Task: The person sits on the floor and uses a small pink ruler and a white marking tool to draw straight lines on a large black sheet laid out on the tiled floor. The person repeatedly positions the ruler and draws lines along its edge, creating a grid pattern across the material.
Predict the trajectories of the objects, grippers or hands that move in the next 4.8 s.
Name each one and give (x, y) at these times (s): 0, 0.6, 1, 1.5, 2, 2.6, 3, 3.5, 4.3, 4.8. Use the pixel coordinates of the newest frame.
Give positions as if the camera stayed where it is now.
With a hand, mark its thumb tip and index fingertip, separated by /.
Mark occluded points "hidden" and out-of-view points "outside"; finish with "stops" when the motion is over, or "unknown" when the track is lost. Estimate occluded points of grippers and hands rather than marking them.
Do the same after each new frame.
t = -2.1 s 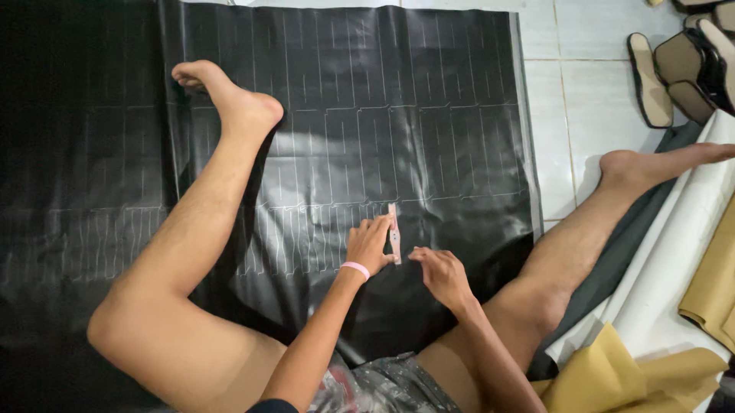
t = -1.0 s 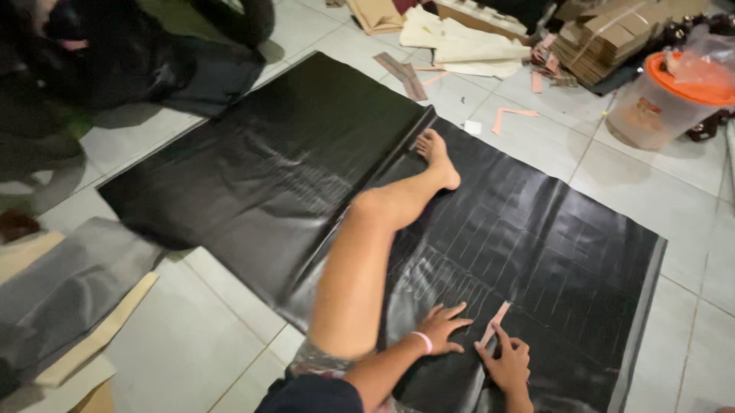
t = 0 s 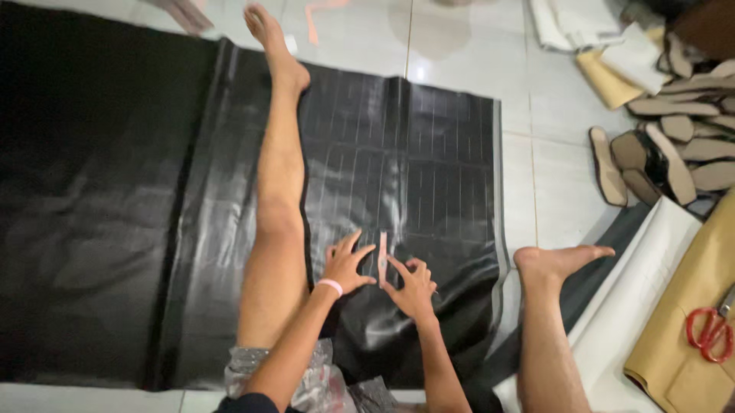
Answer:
small pink ruler template: (382, 260) (379, 248) (379, 243) (388, 243) (390, 245) (383, 243) (382, 242) (382, 239) (394, 240) (395, 239)
thin marking pen: hidden (434, 277) (436, 271) (385, 266) (398, 213) (393, 283) (394, 253) (393, 239) (455, 267) (456, 266)
left hand: (372, 282)/(372, 245) (375, 280)/(376, 236) (378, 274)/(375, 234) (397, 265)/(396, 248) (411, 263)/(407, 248) (381, 268)/(381, 240) (381, 270)/(380, 238) (380, 267)/(380, 233) (390, 268)/(393, 230) (392, 268)/(392, 229)
right hand: (383, 287)/(390, 257) (377, 275)/(385, 249) (385, 267)/(388, 244) (390, 269)/(382, 265) (410, 211)/(399, 210) (405, 294)/(392, 287) (404, 257)/(395, 251) (407, 239)/(397, 236) (397, 276)/(403, 243) (398, 274)/(402, 244)

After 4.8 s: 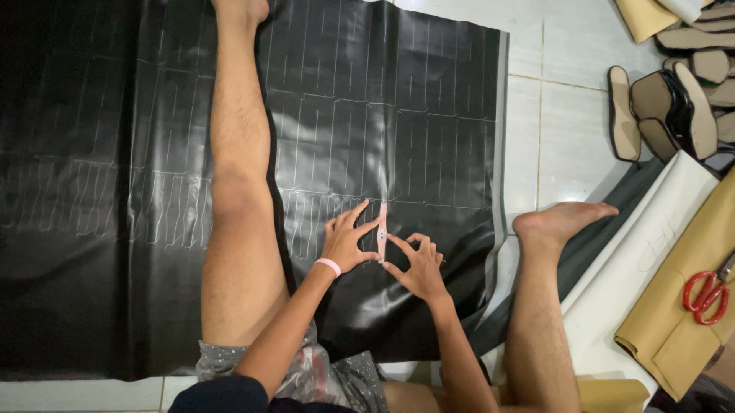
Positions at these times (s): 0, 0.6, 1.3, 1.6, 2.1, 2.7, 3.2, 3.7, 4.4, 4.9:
thin marking pen: (442, 260) (441, 261) (444, 261) (434, 252) (418, 234) (397, 213) (398, 265) (398, 237) (450, 258) (451, 258)
left hand: (379, 263)/(380, 223) (379, 263)/(381, 224) (381, 242)/(385, 216) (388, 259)/(394, 236) (392, 263)/(405, 240) (381, 255)/(386, 236) (384, 259)/(384, 230) (384, 260)/(382, 231) (390, 263)/(388, 223) (393, 262)/(393, 224)
right hand: (385, 268)/(389, 238) (385, 268)/(390, 238) (393, 260)/(405, 231) (409, 243)/(399, 233) (399, 238)/(388, 235) (410, 219)/(401, 213) (410, 272)/(400, 264) (408, 241)/(401, 240) (395, 267)/(401, 233) (395, 267)/(401, 234)

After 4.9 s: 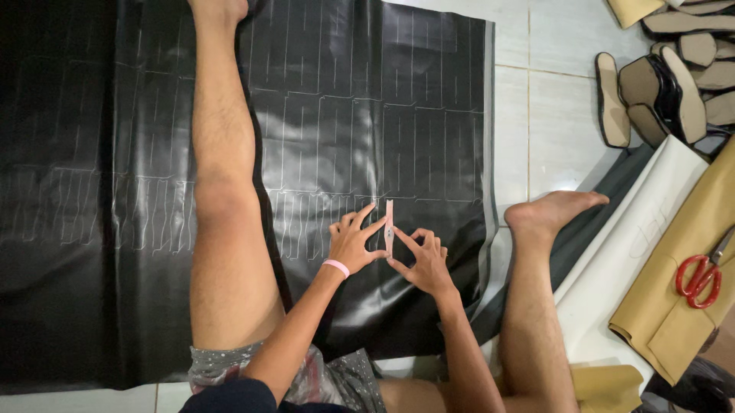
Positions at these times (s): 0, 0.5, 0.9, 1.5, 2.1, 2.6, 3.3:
thin marking pen: (444, 254) (431, 241) (420, 231) (403, 215) (404, 242) (402, 229) (449, 249)
left hand: (388, 259)/(387, 221) (399, 253)/(398, 235) (392, 257)/(398, 239) (388, 259)/(389, 227) (388, 253)/(388, 216) (390, 256)/(389, 214) (390, 254)/(390, 210)
right hand: (390, 263)/(395, 231) (406, 238)/(399, 229) (398, 231)/(390, 224) (415, 225)/(403, 216) (418, 252)/(407, 241) (414, 231)/(405, 230) (394, 259)/(399, 226)

